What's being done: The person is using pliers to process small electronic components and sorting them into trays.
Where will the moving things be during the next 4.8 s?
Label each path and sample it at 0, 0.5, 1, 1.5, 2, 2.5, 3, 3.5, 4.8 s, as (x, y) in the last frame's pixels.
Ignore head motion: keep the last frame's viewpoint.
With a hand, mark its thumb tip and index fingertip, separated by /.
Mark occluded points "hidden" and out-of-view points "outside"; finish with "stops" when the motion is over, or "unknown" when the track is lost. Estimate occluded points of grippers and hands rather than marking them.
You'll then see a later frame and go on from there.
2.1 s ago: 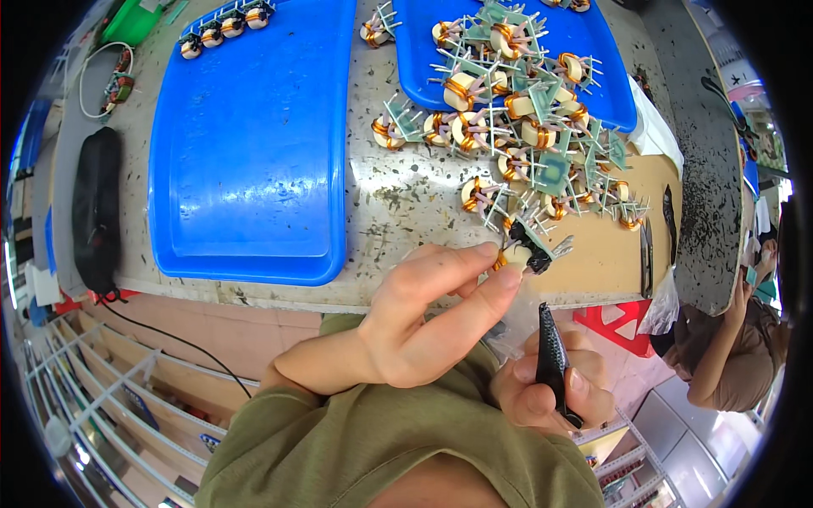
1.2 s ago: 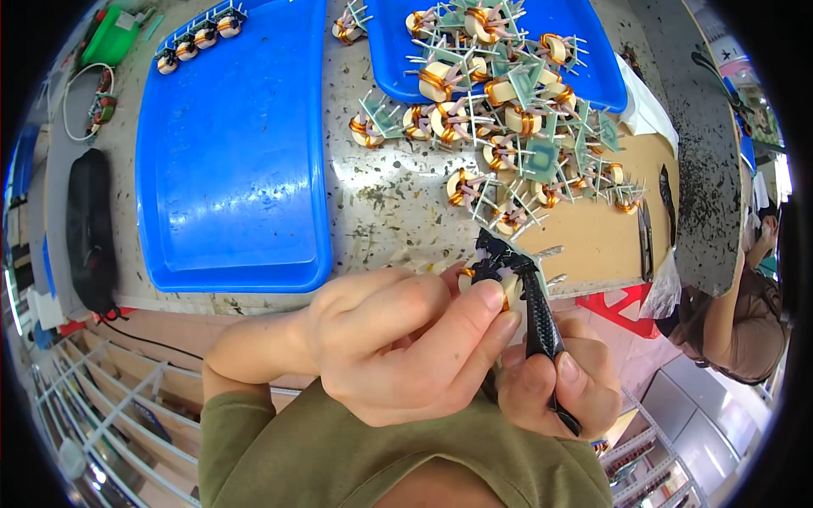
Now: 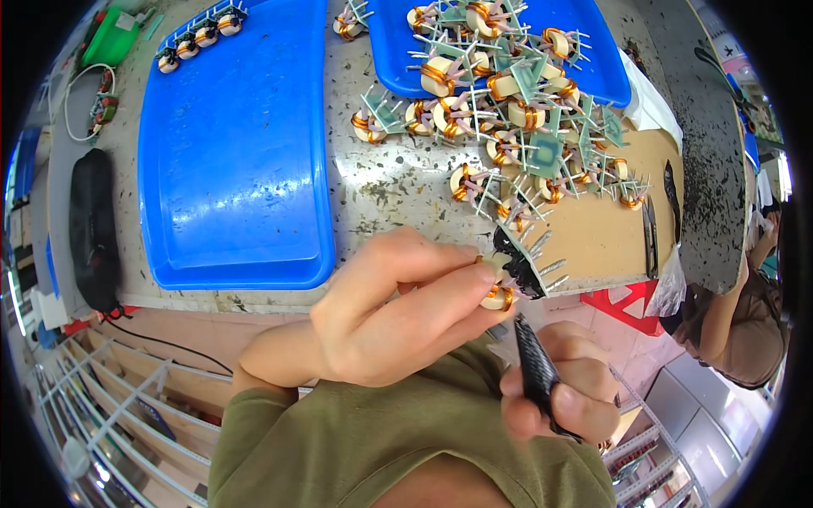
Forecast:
black pointed cone-shaped tool: (536, 368) (520, 353) (525, 355) (520, 356) (522, 355) (522, 354) (519, 353) (508, 358) (500, 348)
copper coil component on green board: (511, 271) (506, 272) (505, 276) (500, 274) (501, 273) (500, 271) (502, 273) (498, 268) (487, 255)
left hand: (480, 308)/(488, 273) (471, 296)/(487, 297) (468, 298)/(479, 306) (468, 294)/(475, 308) (470, 307)/(469, 295) (475, 305)/(467, 269) (477, 318)/(477, 285) (473, 311)/(472, 278) (467, 296)/(462, 271)
right hand: (484, 416)/(563, 399) (474, 381)/(539, 382) (472, 382)/(540, 384) (475, 380)/(535, 385) (478, 379)/(535, 387) (475, 382)/(540, 384) (472, 382)/(538, 385) (473, 383)/(538, 381) (466, 369)/(523, 373)

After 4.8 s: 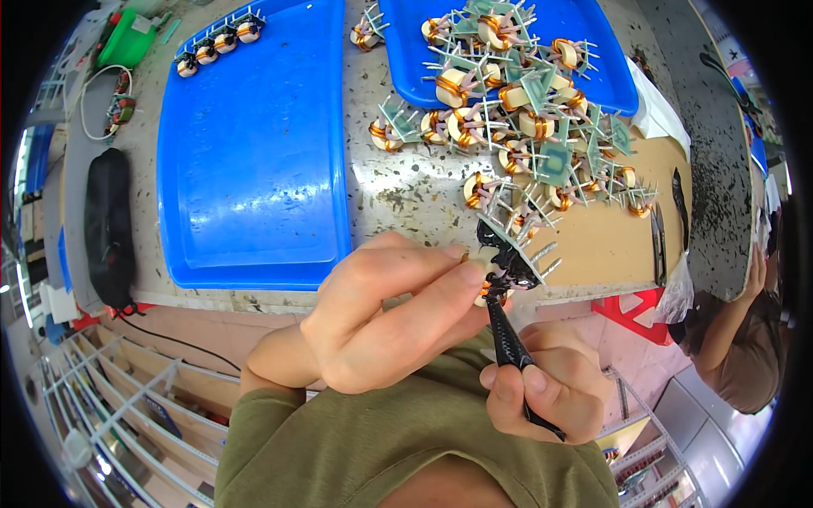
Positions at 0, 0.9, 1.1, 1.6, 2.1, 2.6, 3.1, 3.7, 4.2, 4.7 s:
black pointed cone-shaped tool: (511, 349) (560, 332) (559, 323) (579, 334) (621, 315) (613, 329) (537, 337) (527, 333) (544, 340) (541, 342)
copper coil component on green board: (500, 260) (285, 20) (281, 22) (278, 20) stops
copper coil component on green board: (393, 127) (393, 127) (393, 127) (393, 127) (394, 129) (488, 243) (502, 257) (489, 272) (497, 279) (500, 279)
left hand: (480, 301)/(477, 274) (286, 43)/(272, 29) (280, 43)/(273, 4) (355, 58)/(349, 17) (388, 149)/(370, 116) (477, 300)/(462, 215) (490, 304)/(464, 251) (486, 329)/(452, 265) (495, 339)/(455, 269) (493, 342)/(458, 260)
right hand: (478, 369)/(532, 373) (552, 335)/(564, 354) (561, 327)/(563, 352) (639, 388)/(608, 327) (620, 344)/(651, 312) (589, 365)/(634, 335) (490, 369)/(565, 365) (487, 355)/(542, 357) (495, 365)/(560, 368) (497, 368)/(563, 367)

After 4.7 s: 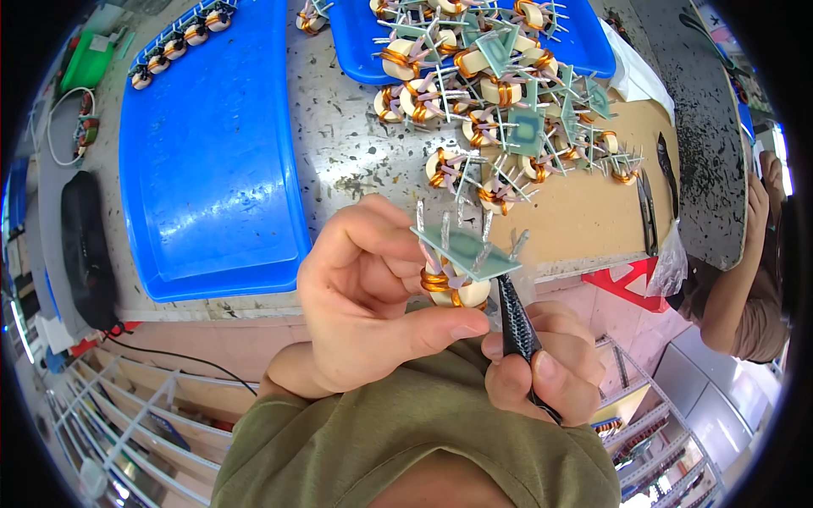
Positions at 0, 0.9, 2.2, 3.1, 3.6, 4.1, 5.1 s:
black pointed cone-shaped tool: (518, 333) (511, 344) (512, 357) (527, 354) (531, 357) (529, 354) (544, 354)
copper coil component on green board: (461, 267) (484, 266) (497, 277) (504, 280) (509, 281) (511, 283) (516, 284)
left hand: (465, 335)/(413, 249) (450, 291)/(459, 236) (447, 278)/(472, 262) (446, 284)/(469, 270) (451, 279)/(476, 270) (438, 293)/(486, 234) (459, 267)/(503, 279)
right hand: (472, 363)/(544, 361) (457, 368)/(536, 374) (462, 386)/(535, 390) (474, 377)/(544, 388) (479, 380)/(550, 388) (490, 371)/(550, 384) (511, 373)/(571, 384)

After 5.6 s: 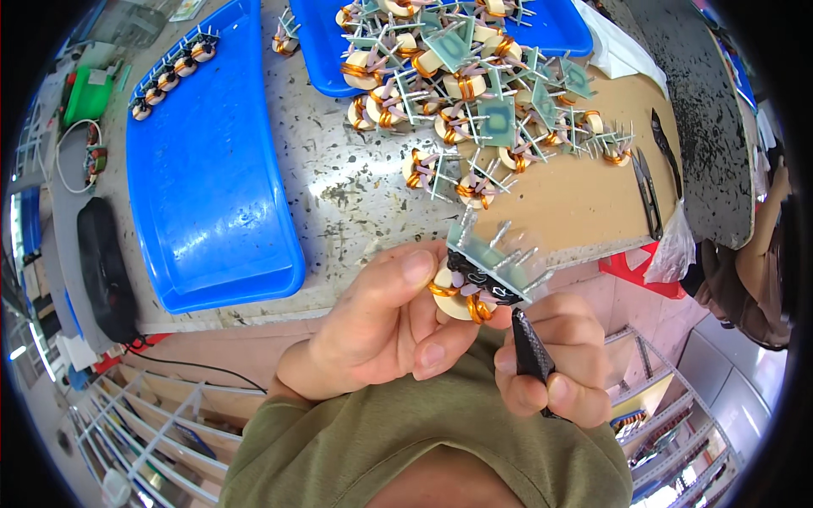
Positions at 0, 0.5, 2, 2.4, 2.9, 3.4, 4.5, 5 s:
black pointed cone-shaped tool: (531, 354) (537, 352) (554, 354) (526, 335) (579, 256) (576, 238) (537, 311) (525, 320)
copper coil component on green board: (478, 277) (486, 279) (495, 269) (492, 269) (491, 279) (502, 258) (469, 213) (467, 230)
left hand: (405, 242)/(485, 284) (421, 239)/(490, 288) (457, 274)/(469, 267) (453, 280)/(464, 272) (436, 229)/(496, 263) (492, 299)/(470, 219) (479, 262)/(405, 212) (475, 271)/(405, 225)
right hand: (489, 391)/(555, 385) (498, 392)/(559, 383) (513, 408)/(576, 385) (497, 377)/(551, 364) (532, 300)/(622, 260) (571, 267)/(607, 239) (486, 344)/(561, 346) (477, 358)/(556, 357)

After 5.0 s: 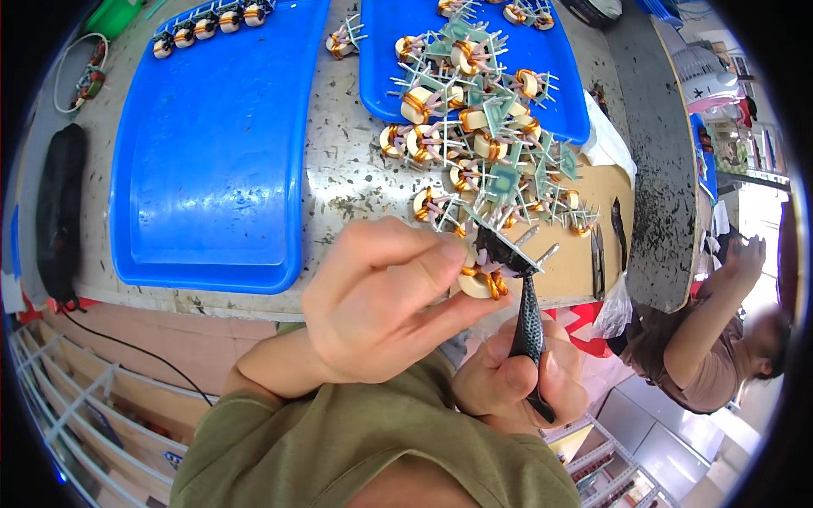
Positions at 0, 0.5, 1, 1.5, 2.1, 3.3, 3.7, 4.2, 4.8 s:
copper coil component on green board: (495, 263) (501, 261) (498, 258) (495, 263) (498, 263) (500, 276) stops
left hand: (482, 297)/(464, 249) (486, 334)/(465, 240) (482, 335)/(457, 238) (481, 345)/(457, 243) (483, 347)/(454, 245) (490, 289)/(494, 262) (481, 298)/(489, 277) (474, 298)/(486, 273) (485, 303)/(493, 274)
right hand: (482, 366)/(553, 362) (486, 364)/(550, 359) (496, 351)/(552, 356) (497, 365)/(548, 360) (493, 368)/(546, 366) (471, 366)/(538, 370) (479, 361)/(544, 369) (490, 359)/(547, 369) (481, 363)/(540, 375)

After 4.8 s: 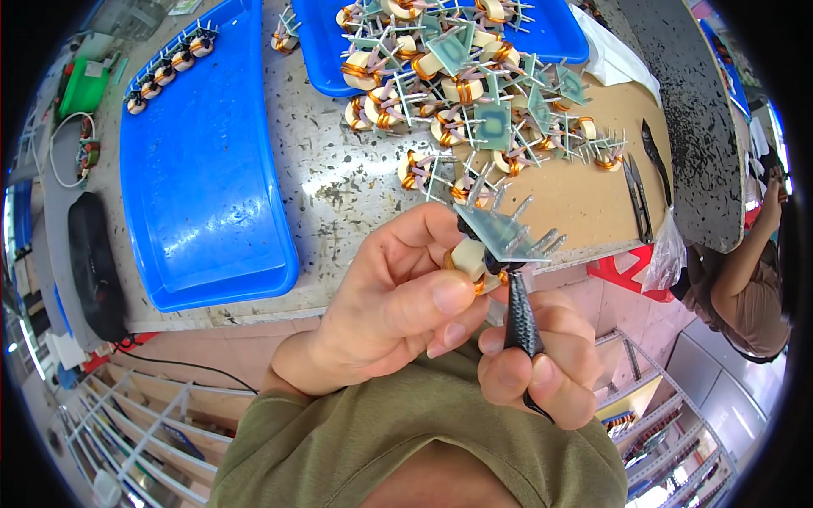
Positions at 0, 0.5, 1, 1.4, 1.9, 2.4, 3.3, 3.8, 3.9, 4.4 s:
black pointed cone-shaped tool: (522, 330) (537, 328) (527, 333) (526, 335) (545, 335) (539, 337) (586, 331) (681, 275) (673, 276) (574, 353)
copper coil component on green board: (486, 248) (487, 250) (485, 259) (482, 259) (494, 258) (496, 254) (495, 239) (490, 233) (486, 231) (481, 235)
left hand: (454, 285)/(479, 241) (447, 285)/(487, 227) (458, 305)/(454, 235) (444, 306)/(441, 245) (407, 243)/(493, 259) (411, 222)/(501, 276) (451, 257)/(488, 221) (472, 262)/(457, 230) (462, 268)/(455, 241) (458, 277)/(453, 254)
right hand: (477, 350)/(544, 367) (485, 350)/(553, 363) (483, 351)/(548, 368) (490, 357)/(553, 371) (501, 357)/(567, 371) (496, 361)/(562, 374) (578, 412)/(618, 353) (703, 337)/(690, 267) (686, 294)/(691, 261) (560, 410)/(607, 377)

